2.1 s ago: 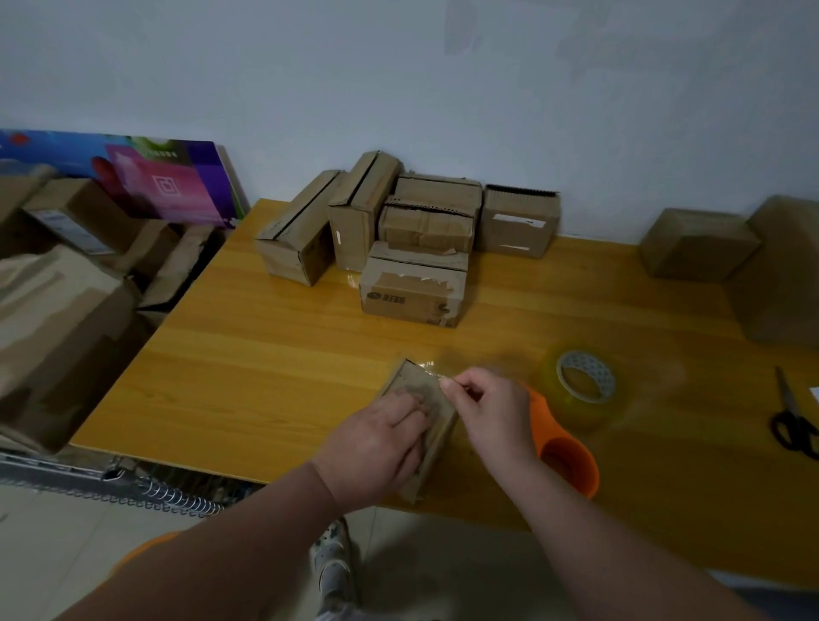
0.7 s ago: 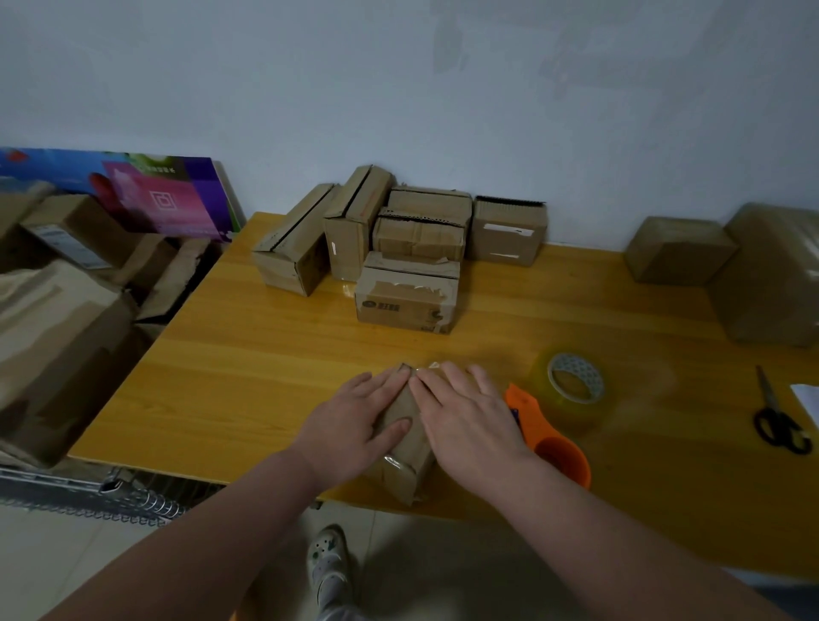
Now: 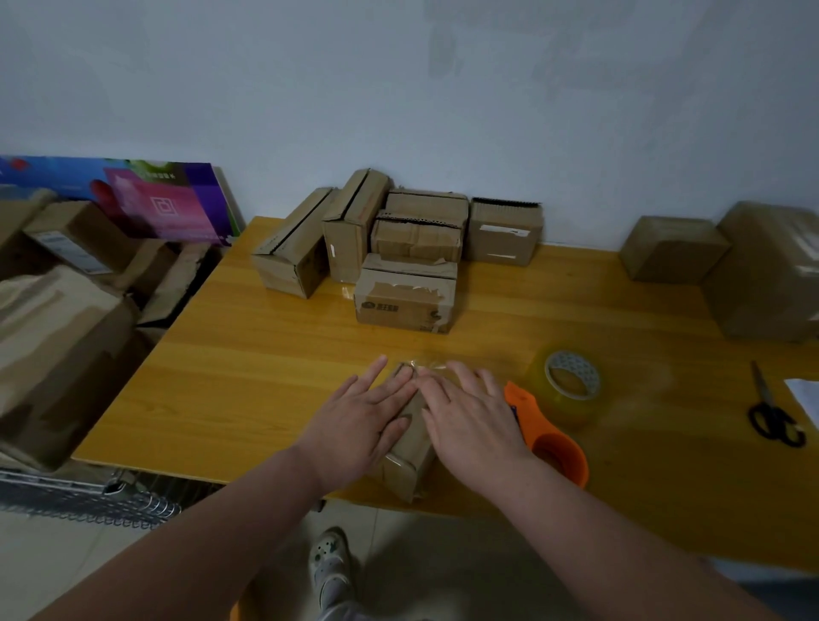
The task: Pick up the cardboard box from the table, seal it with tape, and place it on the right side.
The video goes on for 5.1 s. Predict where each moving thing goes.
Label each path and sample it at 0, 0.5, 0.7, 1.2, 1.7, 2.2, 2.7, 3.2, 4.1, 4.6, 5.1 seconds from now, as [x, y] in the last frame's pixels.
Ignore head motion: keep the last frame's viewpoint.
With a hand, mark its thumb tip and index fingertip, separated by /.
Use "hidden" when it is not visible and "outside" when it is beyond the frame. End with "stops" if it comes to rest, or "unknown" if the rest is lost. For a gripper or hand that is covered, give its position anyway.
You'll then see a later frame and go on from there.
small taped cardboard box: [409, 435] [414, 414] [412, 417] [414, 418] [410, 420] [413, 417] [398, 401] [521, 343] [679, 278] stops
small cardboard box with ribbed flaps: [504, 230] [504, 230] [504, 230] [504, 230] [504, 230] [504, 230] [504, 230] [504, 230] [515, 215] [508, 221] [511, 235]
left hand: [411, 420]/[419, 373] [420, 473]/[419, 424] [415, 473]/[419, 428] [418, 472]/[421, 430] [420, 472]/[420, 434] [417, 471]/[422, 426] [410, 408]/[359, 348] [502, 369]/[506, 270] [523, 242]/[536, 215] [502, 239]/[513, 213] [497, 239]/[503, 226]
right hand: [425, 416]/[422, 382] [429, 440]/[438, 359] [431, 454]/[425, 363] [441, 454]/[417, 342] [446, 456]/[389, 372] [465, 428]/[398, 380] [477, 408]/[469, 352] [535, 363]/[553, 266] [676, 273]/[646, 229] [664, 282]/[647, 270] [643, 280]/[627, 269]

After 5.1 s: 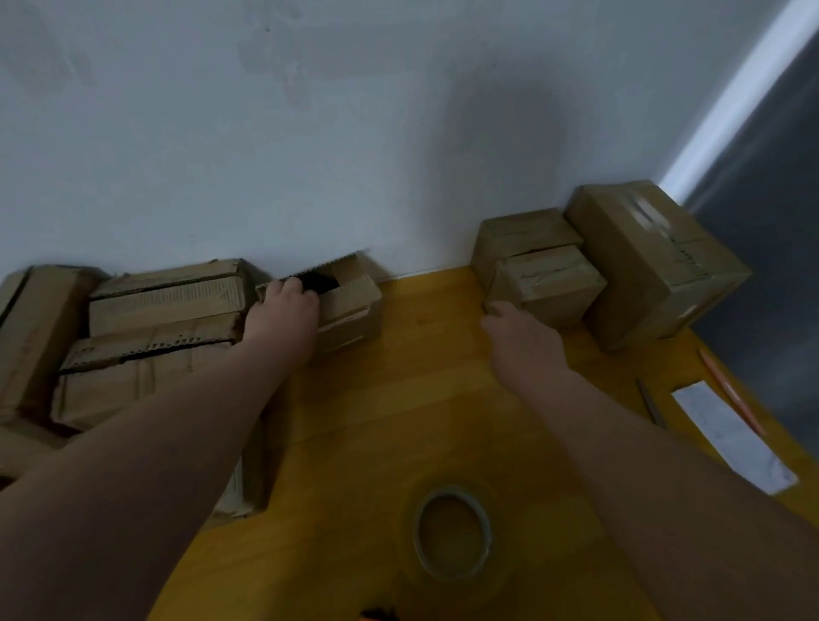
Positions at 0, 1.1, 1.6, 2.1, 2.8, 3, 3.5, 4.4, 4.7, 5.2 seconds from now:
small cardboard box with ribbed flaps: [325, 305] outside outside outside outside outside outside outside stops
orange and blue tape dispenser: [379, 615] [379, 615] [404, 585] [413, 569] [337, 530] [308, 571] [301, 600] [317, 591] [351, 605] [360, 620]
left hand: [301, 327]/[307, 299] outside outside outside outside outside outside outside outside outside
right hand: [506, 339]/[484, 320] outside outside outside outside outside outside outside outside outside

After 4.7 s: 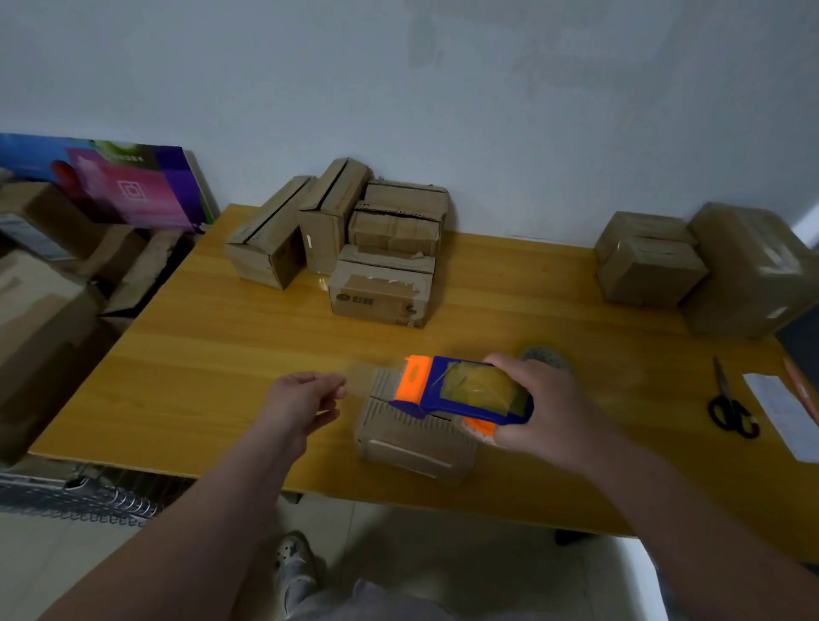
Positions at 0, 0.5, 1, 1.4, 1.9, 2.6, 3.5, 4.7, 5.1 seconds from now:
small cardboard box with ribbed flaps: [416, 430] [416, 430] [415, 426] [418, 426] [432, 431] [434, 427] [412, 405] stops
orange and blue tape dispenser: [462, 393] [466, 395] [464, 392] [465, 392] [467, 390] [547, 432] [515, 437] [526, 427] [506, 479]
left hand: [340, 378]/[342, 382] [347, 384]/[350, 401] [359, 402]/[351, 427] [390, 431]/[399, 402] [436, 436]/[437, 374] [437, 425]/[412, 357] [459, 445]/[463, 376] [448, 462]/[466, 377] [450, 459]/[467, 377]
right hand: [477, 434]/[473, 360] [488, 437]/[478, 370] [488, 417]/[486, 356] [487, 416]/[490, 355] [483, 413]/[485, 350] [551, 466]/[551, 395] [513, 472]/[528, 403] [516, 414]/[490, 370] [490, 473]/[479, 430]

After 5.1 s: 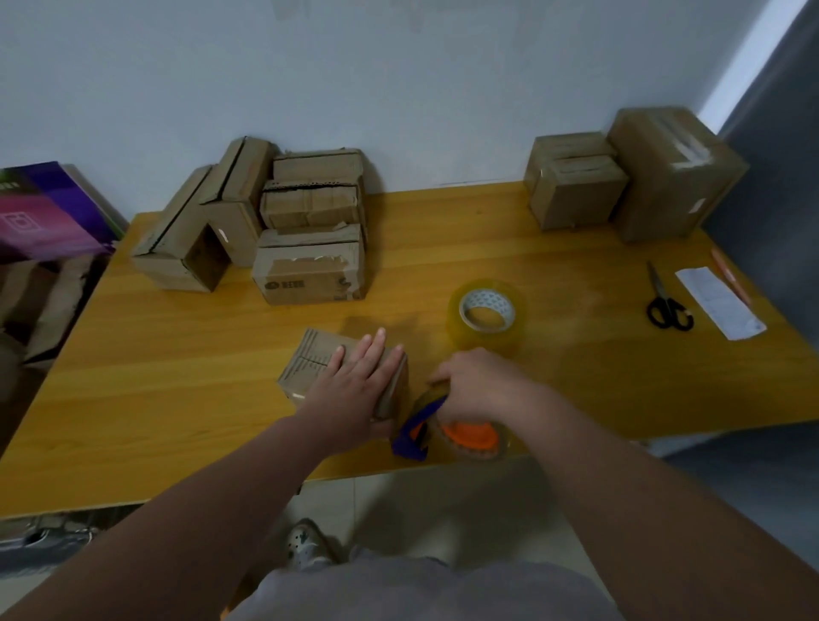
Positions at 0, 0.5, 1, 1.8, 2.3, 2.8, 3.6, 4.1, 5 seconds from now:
small cardboard box with ribbed flaps: [342, 382] [344, 373] [349, 360] [352, 367] [356, 363] [373, 350] [383, 356] stops
orange and blue tape dispenser: [448, 425] [489, 391] [491, 396] [476, 393] [487, 390] [477, 335] [468, 346] [451, 360] [467, 394]
left hand: [400, 419]/[402, 336] [386, 413]/[407, 341] [412, 364]/[389, 312] [385, 360]/[353, 301] [386, 343]/[346, 297] [401, 406]/[418, 343] [391, 310]/[405, 343] [375, 343]/[377, 348] [319, 360]/[322, 388]
right hand: [436, 423]/[424, 385] [497, 418]/[475, 368] [505, 418]/[467, 375] [483, 404]/[466, 365] [485, 410]/[472, 354] [465, 360]/[493, 302] [478, 394]/[478, 314] [471, 408]/[454, 317] [497, 436]/[462, 354]

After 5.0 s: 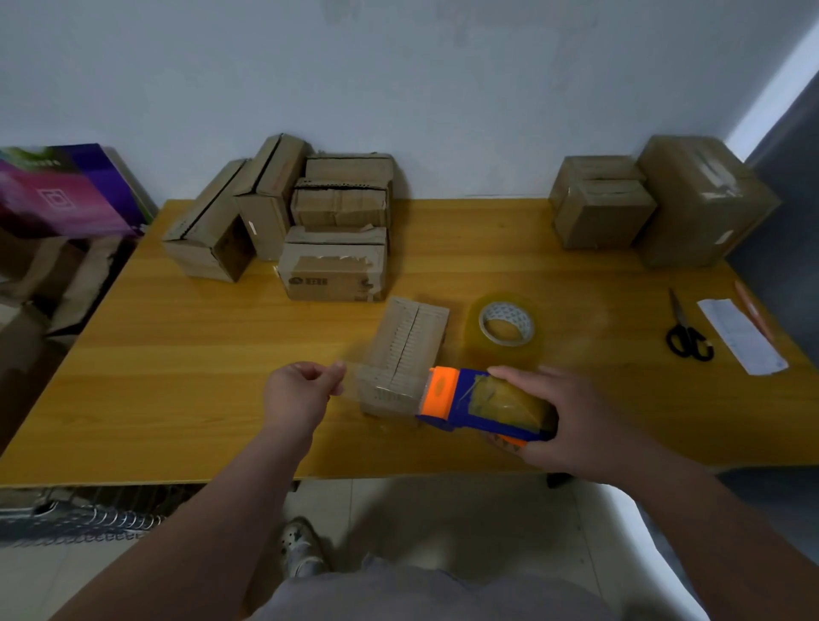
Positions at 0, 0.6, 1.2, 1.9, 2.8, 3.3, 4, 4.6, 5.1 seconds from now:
orange and blue tape dispenser: [488, 405] [473, 412] [472, 410] [472, 411] [515, 421] [485, 417] [521, 465] [546, 401] [537, 401]
left hand: [341, 358]/[342, 385] [351, 373]/[350, 398] [347, 367]/[363, 367] [426, 431]/[404, 364] [432, 441]/[425, 371] [440, 448]/[427, 370] [431, 398]/[431, 364] [435, 380]/[430, 375] [380, 415]/[393, 396]
right hand: [516, 449]/[485, 364] [493, 447]/[473, 366] [479, 442]/[476, 364] [480, 442]/[478, 365] [529, 460]/[501, 378] [485, 426]/[465, 369] [500, 457]/[501, 423] [556, 412]/[556, 389] [531, 427]/[549, 414]

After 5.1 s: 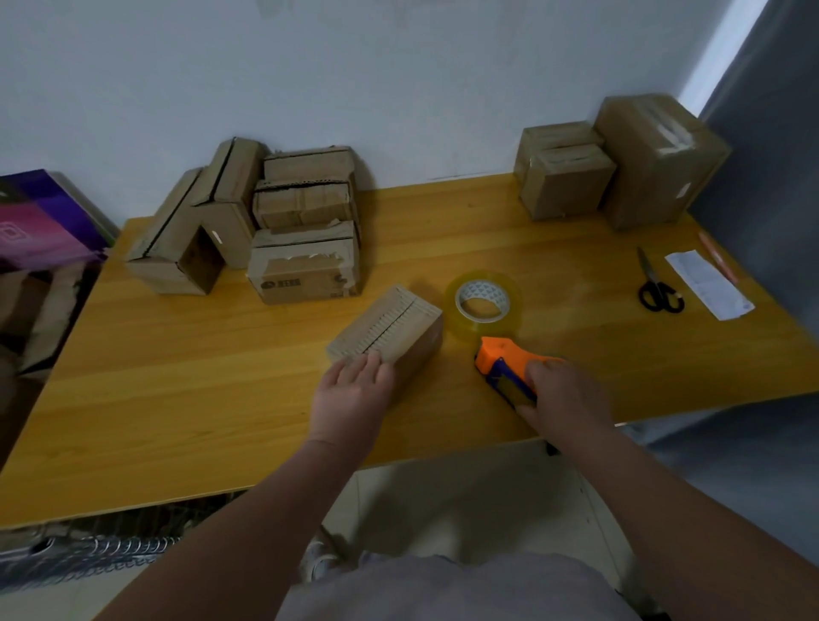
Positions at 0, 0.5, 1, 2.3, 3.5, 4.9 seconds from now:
small cardboard box with ribbed flaps: [386, 341] [390, 345] [387, 352] [374, 381] stops
left hand: [366, 406]/[377, 386] [393, 355]/[356, 313] [340, 330]/[351, 339] [378, 383]/[392, 371] [370, 356]/[344, 316] [370, 375]/[373, 360]
right hand: [515, 397]/[530, 382] [482, 372]/[493, 360] [424, 382]/[412, 326] [412, 350]/[418, 338] [380, 366]/[384, 346] [392, 371]/[389, 320]

